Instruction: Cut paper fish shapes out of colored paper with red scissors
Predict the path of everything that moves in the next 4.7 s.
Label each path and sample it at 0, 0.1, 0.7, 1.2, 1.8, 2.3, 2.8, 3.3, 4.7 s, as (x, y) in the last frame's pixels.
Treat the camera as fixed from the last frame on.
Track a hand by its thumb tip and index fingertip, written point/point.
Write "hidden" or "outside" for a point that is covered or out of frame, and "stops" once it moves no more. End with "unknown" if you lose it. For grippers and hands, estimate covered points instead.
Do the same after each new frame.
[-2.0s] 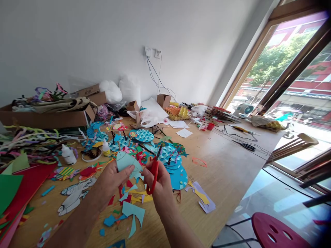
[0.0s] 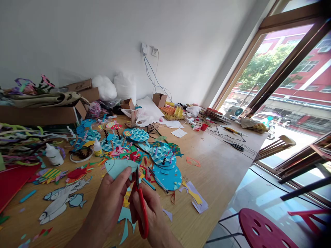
light blue paper fish: (120, 167) (121, 168) (121, 168) (121, 168) (121, 168) (121, 165) (122, 160) stops
right hand: (134, 187)/(134, 206) (135, 187)/(134, 206) (135, 188)/(135, 205) (136, 188)/(133, 205) (139, 189)/(137, 208) (137, 190)/(139, 210) (132, 195)/(138, 212) (131, 194)/(134, 216) (130, 198)/(138, 216)

